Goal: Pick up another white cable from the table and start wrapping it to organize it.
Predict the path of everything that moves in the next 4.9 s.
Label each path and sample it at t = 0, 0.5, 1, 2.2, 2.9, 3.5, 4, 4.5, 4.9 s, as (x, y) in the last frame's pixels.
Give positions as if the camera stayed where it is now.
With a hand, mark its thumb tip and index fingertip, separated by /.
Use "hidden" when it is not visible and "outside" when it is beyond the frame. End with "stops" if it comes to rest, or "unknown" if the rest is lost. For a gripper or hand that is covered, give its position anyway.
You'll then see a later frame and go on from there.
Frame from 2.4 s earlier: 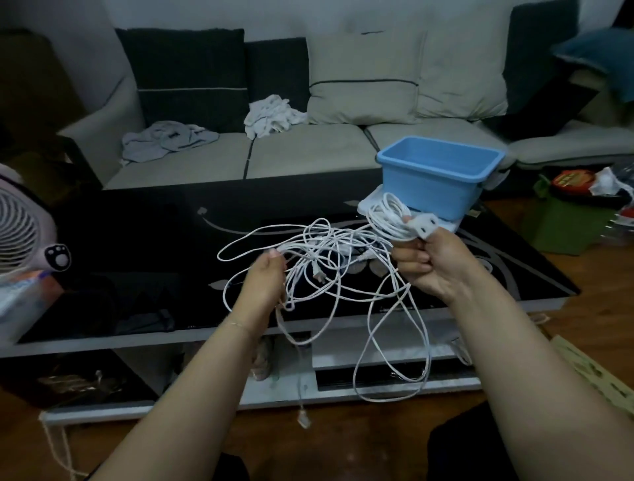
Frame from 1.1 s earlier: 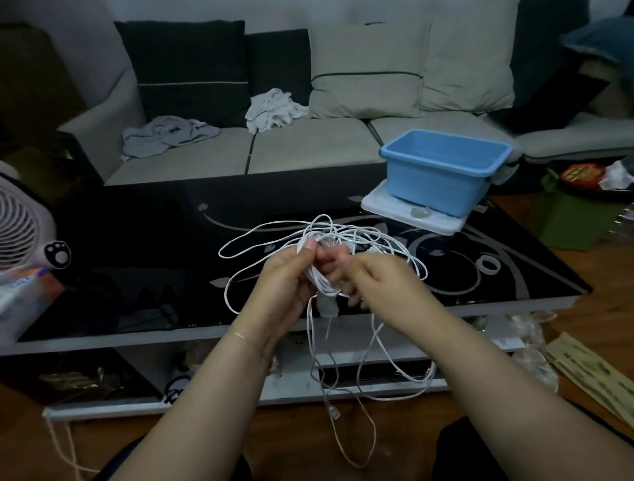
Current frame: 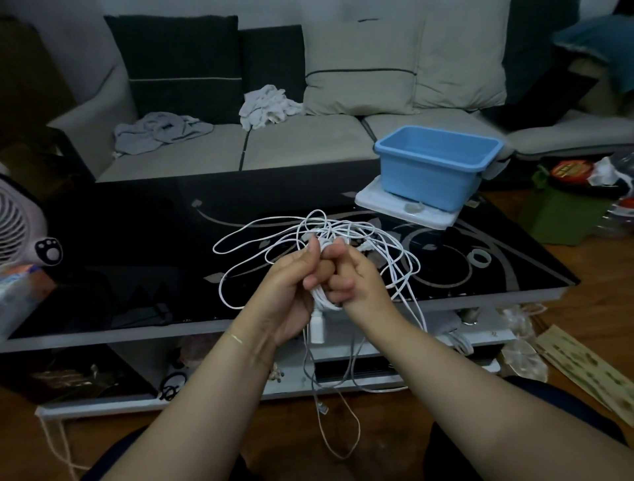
white extension cable: (325, 280) (331, 286) (285, 249) (285, 261) (337, 288) (307, 265) (294, 258) (340, 297) (337, 286)
left hand: (322, 239)/(353, 252) (329, 246)/(369, 268) (297, 241)/(301, 227) (272, 221)/(302, 225) (369, 287)/(347, 306) (294, 232)/(333, 235) (302, 234)/(314, 232) (369, 312)/(351, 316) (332, 242)/(370, 264)
right hand: (332, 238)/(320, 260) (343, 237)/(346, 257) (304, 313)/(304, 306) (317, 313)/(299, 285) (339, 282)/(368, 285) (325, 283)/(314, 276) (311, 312)/(313, 317) (343, 284)/(359, 284) (351, 247)/(352, 262)

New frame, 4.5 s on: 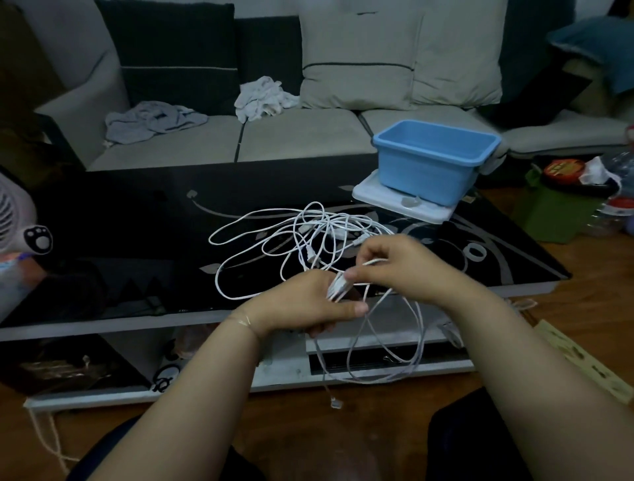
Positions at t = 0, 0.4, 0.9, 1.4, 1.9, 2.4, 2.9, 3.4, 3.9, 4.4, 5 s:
white extension cable: (339, 287) (337, 275) (292, 247) (334, 271) (304, 248) (280, 249) (332, 268) (336, 290) (254, 223) (284, 224) (272, 207)
left hand: (369, 302)/(350, 306) (333, 231)/(370, 253) (300, 223)/(317, 226) (361, 273)/(350, 286) (285, 212)/(332, 217) (267, 210)/(293, 214) (370, 285)/(347, 290) (353, 274)/(373, 286) (257, 207)/(260, 188) (304, 217)/(302, 243) (257, 178)/(282, 173)
right hand: (342, 274)/(359, 274) (351, 237)/(351, 253) (310, 293)/(311, 291) (342, 260)/(369, 259) (347, 246)/(357, 265) (310, 300)/(299, 293) (332, 280)/(360, 276) (364, 211)/(356, 251) (300, 275)/(296, 274) (294, 226)/(308, 224) (298, 204)/(300, 214)

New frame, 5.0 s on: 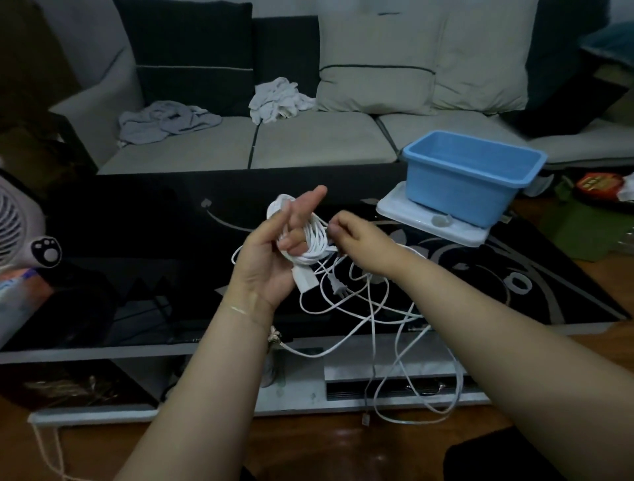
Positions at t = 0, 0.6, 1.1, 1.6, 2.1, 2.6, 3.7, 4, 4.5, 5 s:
white extension cable: (300, 233) (263, 219) (305, 251) (289, 248) (277, 238) (284, 225) (293, 240) (269, 230) (266, 216) (301, 253)
left hand: (288, 204)/(314, 197) (292, 217)/(279, 226) (333, 268)/(331, 256) (289, 217)/(315, 224) (259, 193)/(287, 201) (306, 231)/(300, 212) (271, 202)/(315, 215) (268, 211)/(282, 201) (295, 224)/(285, 212) (337, 248)/(321, 277)
right hand: (326, 228)/(329, 239) (295, 260)/(301, 255) (313, 246)/(305, 224) (341, 179)/(335, 198) (298, 256)/(302, 252) (299, 272)/(314, 267) (335, 225)/(334, 234) (310, 268)/(302, 259) (297, 278)/(285, 272) (299, 277)/(309, 254)

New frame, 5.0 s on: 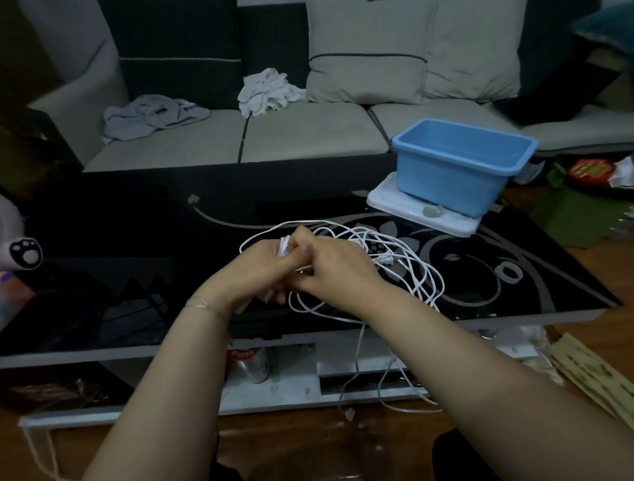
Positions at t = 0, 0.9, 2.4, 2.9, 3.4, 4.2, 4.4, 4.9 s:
white extension cable: (284, 248) (345, 292) (415, 283) (404, 277) (392, 273) (381, 270) (384, 272) (374, 266)
small grey cable tie strap: (509, 272) (509, 272) hidden (474, 242) (424, 259) (412, 238) (396, 239) (381, 246)
left hand: (321, 242)/(306, 273) (375, 270)/(372, 275) (408, 244)/(410, 251) (397, 241)/(393, 242) (383, 237)/(388, 241) (369, 234)/(370, 236) (381, 240)/(385, 239) (360, 232)/(367, 262)
right hand: (284, 273)/(294, 249) (340, 247)/(362, 244) (486, 241)/(510, 243) (457, 235)/(459, 252) (411, 257)/(397, 230) (398, 224)/(397, 246) (393, 232)/(385, 239) (369, 248)/(376, 242)

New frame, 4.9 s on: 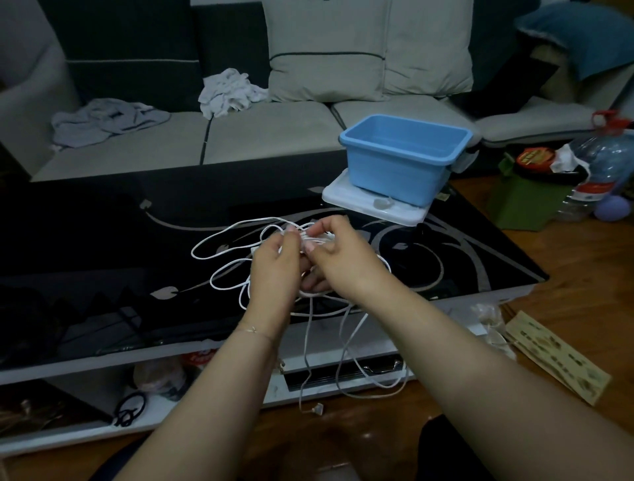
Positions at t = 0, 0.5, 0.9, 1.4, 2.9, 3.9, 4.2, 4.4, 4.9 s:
white extension cable: (309, 258) (322, 282) (320, 279) (322, 281) (310, 287) (295, 290) (295, 293) (299, 293) (302, 296)
small grey cable tie strap: (305, 238) (325, 290) (315, 240) (316, 249) (290, 243) (276, 240) (281, 242) (288, 244) (294, 250)
left hand: (295, 226)/(302, 255) (318, 233)/(324, 257) (323, 237)/(312, 253) (321, 251)/(305, 267) (312, 261)/(309, 247) (284, 244)/(294, 243) (279, 233)/(294, 246) (282, 229)/(291, 253) (286, 240)/(298, 259)
right hand: (302, 241)/(308, 235) (310, 273)/(307, 242) (315, 258)/(301, 258) (321, 255)/(301, 263) (291, 235)/(287, 245) (277, 243)/(283, 224) (283, 234)/(291, 228) (291, 236)/(293, 236) (294, 243)/(294, 246)

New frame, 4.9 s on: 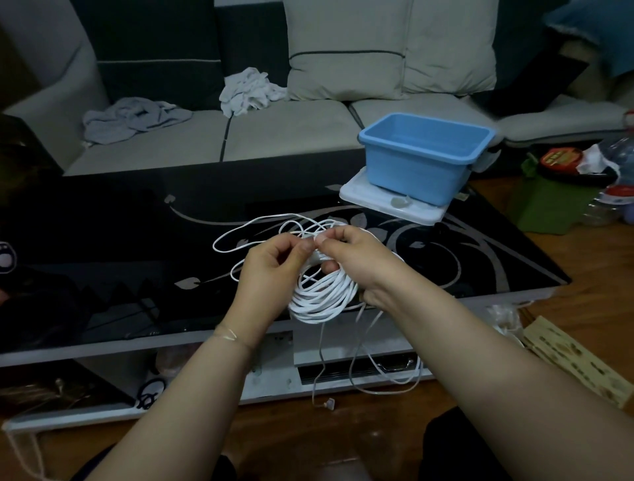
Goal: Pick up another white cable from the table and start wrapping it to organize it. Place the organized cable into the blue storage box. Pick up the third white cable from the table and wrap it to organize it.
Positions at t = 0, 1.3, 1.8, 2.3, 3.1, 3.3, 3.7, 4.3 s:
white extension cable: (321, 289) (346, 287) (426, 156) hidden hidden hidden hidden hidden
white extension cable: (258, 236) (258, 236) (258, 236) (258, 236) (310, 239) (299, 242) (318, 228) (302, 240)
left hand: (307, 234)/(317, 253) (355, 253)/(334, 239) (368, 193)/(355, 183) (335, 199)/(326, 196) (281, 256)/(262, 251) (294, 274)/(273, 257) (316, 260)/(304, 234) (283, 172)/(302, 182)
right hand: (314, 237)/(314, 241) (340, 236)/(344, 257) (441, 143)/(440, 151) (439, 117)/(441, 120) (315, 271)/(339, 270) (320, 242)/(320, 249) (336, 178)/(325, 188) (336, 172)/(333, 157)

